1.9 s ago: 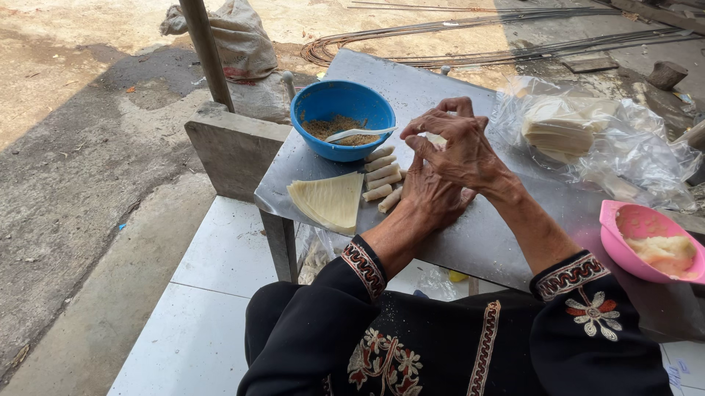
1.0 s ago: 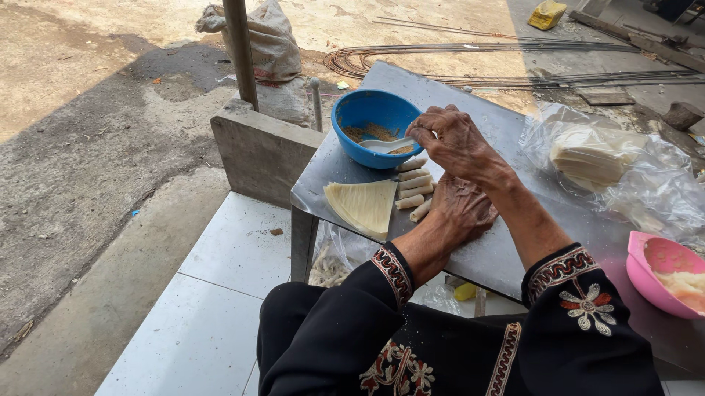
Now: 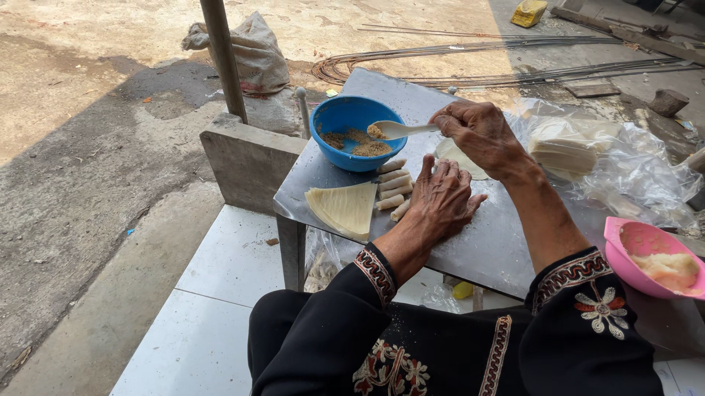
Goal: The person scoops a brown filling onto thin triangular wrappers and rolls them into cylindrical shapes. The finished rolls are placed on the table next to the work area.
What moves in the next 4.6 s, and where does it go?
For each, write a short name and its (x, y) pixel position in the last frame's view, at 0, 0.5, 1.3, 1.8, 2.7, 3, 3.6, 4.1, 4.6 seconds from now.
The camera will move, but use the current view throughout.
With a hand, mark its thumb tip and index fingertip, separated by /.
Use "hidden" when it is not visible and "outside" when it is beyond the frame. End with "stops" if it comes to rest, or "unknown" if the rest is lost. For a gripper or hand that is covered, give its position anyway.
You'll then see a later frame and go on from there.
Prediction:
white plastic spoon: (401, 130) (498, 149) (503, 163) (388, 125) (380, 143) stops
thin pastry wrapper: (458, 157) (458, 157) (458, 157) (457, 157) (456, 157) (455, 158) (454, 159) (460, 169) (460, 183)
left hand: (484, 198)/(458, 180) (448, 175)/(456, 157) (433, 175)/(428, 165) (439, 176)/(454, 150) (450, 176)/(459, 166) (451, 171)/(455, 169) (445, 168)/(450, 167) (458, 181)/(458, 178) (455, 183)/(462, 181)
right hand: (438, 122)/(433, 126) (534, 148)/(529, 149) (539, 163)/(529, 157) (422, 120)/(419, 115) (479, 169)/(479, 165) (473, 177)/(468, 172) (469, 180)/(471, 169) (481, 182)/(484, 181) (480, 195)/(476, 185)

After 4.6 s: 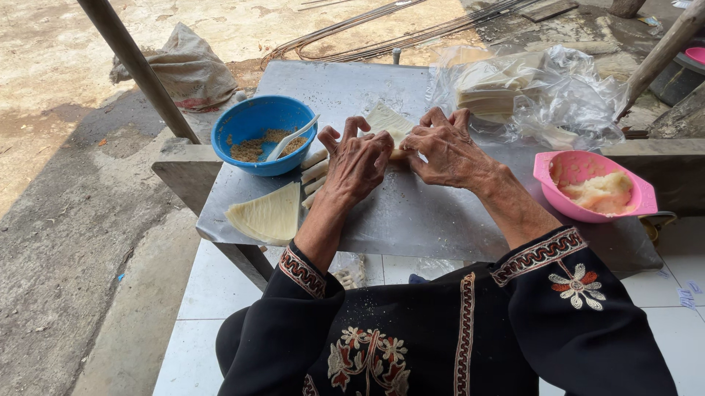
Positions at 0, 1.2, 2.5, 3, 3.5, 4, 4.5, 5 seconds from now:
right hand: (412, 160)/(407, 151) (405, 160)/(401, 153) (405, 158)/(402, 153) (412, 160)/(406, 154) (409, 160)/(405, 149) (409, 156)/(404, 150) (409, 149)/(405, 149) (403, 145)/(399, 140)

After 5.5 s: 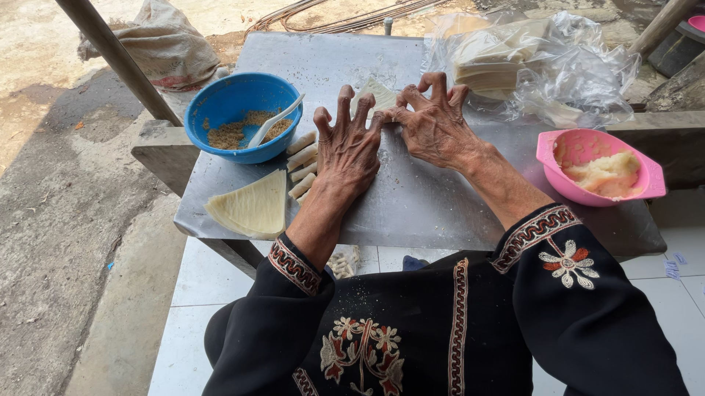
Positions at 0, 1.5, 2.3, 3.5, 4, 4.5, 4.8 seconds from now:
thin pastry wrapper: (384, 116) (283, 96) (318, 165) stops
thin pastry wrapper: (377, 95) (377, 95) (377, 95) (378, 101) (385, 44) (391, 148) (408, 184)
left hand: (365, 154)/(378, 116) (159, 270)/(119, 262) (215, 258)/(175, 243) (283, 257)/(253, 233) (275, 248)/(244, 223) (324, 237)/(300, 208) (390, 251)/(374, 205)
right hand: (410, 127)/(384, 118) (287, 110)/(293, 99) (384, 130)/(375, 115) (389, 103)/(393, 98) (396, 29)/(403, 31) (412, 152)/(412, 145) (427, 208)/(421, 193)

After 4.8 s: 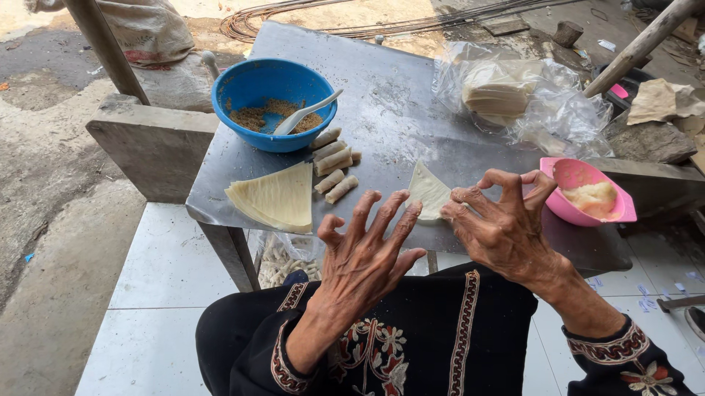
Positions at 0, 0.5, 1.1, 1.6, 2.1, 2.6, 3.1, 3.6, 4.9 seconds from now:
white plastic spoon: (305, 112) (305, 112) (300, 124) (288, 122) (340, 95) (452, 183) (450, 190) (446, 169) (334, 121)
left hand: (418, 255)/(410, 209) (420, 256)/(405, 219) (415, 250)/(402, 214) (414, 254)/(402, 216) (416, 254)/(402, 213) (417, 250)/(397, 210) (418, 251)/(398, 205) (413, 250)/(394, 207) (432, 235)/(413, 212)
right hand: (449, 219)/(448, 204) (354, 116)/(340, 93) (314, 121)/(312, 115) (288, 112)/(298, 110) (357, 85)/(360, 93) (466, 180)/(469, 176) (482, 185)/(476, 183) (477, 172)/(475, 169) (447, 208)/(447, 200)

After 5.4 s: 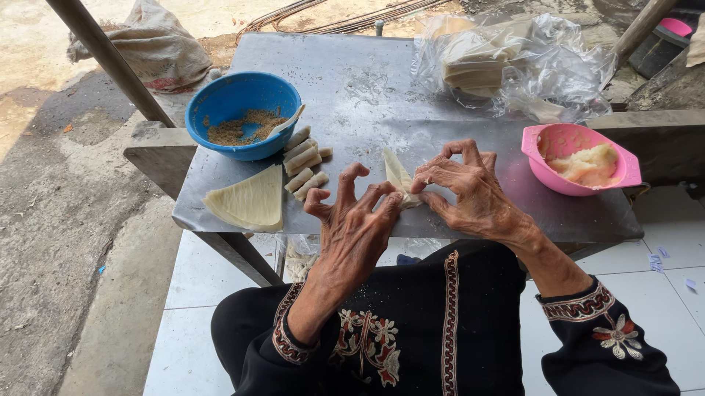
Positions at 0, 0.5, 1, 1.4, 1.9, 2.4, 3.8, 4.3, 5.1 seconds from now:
thin pastry wrapper: (401, 183) (400, 183) (396, 175) (397, 176) (394, 170) (395, 166) (395, 165) (393, 161) (392, 159)
left hand: (387, 215)/(399, 201) (381, 208)/(391, 198) (390, 190)/(390, 184) (388, 190)/(392, 184) (392, 190)/(391, 182) (388, 187)/(395, 171) (374, 184)/(388, 156) (374, 173)/(383, 169) (378, 174)/(383, 161)
right hand: (420, 203)/(415, 191) (414, 220)/(408, 196) (409, 188)/(403, 182) (404, 191)/(402, 180) (402, 193)/(399, 180) (405, 184)/(401, 173) (401, 171)/(399, 164) (397, 175)/(396, 161) (399, 169)/(398, 155)

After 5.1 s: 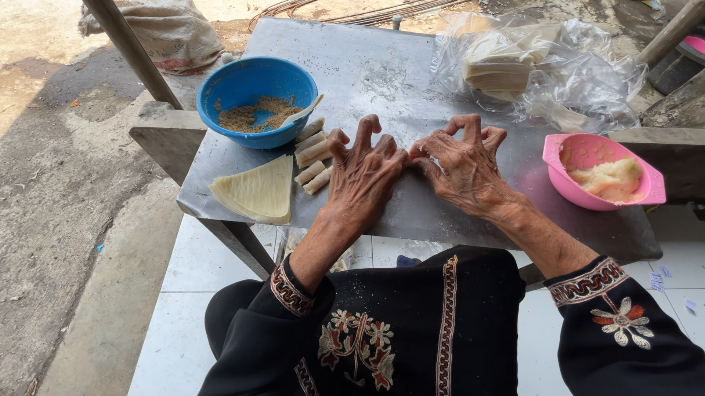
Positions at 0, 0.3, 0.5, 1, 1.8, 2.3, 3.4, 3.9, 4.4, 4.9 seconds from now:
thin pastry wrapper: (408, 158) (409, 158) (407, 155) (407, 148) (406, 134) (360, 192) (322, 249) (313, 267) hidden hidden
bunch of small pastry rolls: (313, 155) (313, 155) (313, 155) (313, 155) (313, 155) (313, 155) (323, 190) (319, 252) (314, 309) (282, 277)
left hand: (393, 172)/(400, 160) (383, 177)/(401, 160) (388, 176)/(397, 162) (382, 170)/(397, 133) (253, 250)/(169, 216) (275, 276)/(306, 265) (280, 246)/(307, 224) (282, 250)/(298, 219) (289, 275)/(305, 261) (250, 268)/(258, 255)
right hand: (415, 169)/(415, 155) (415, 163)/(413, 151) (414, 164)/(413, 154) (423, 158)/(408, 148) (428, 159)/(408, 116) (361, 213)/(357, 193) (307, 174)/(311, 170) (297, 274)/(301, 231) (302, 307)/(297, 281) (345, 230)/(344, 233)

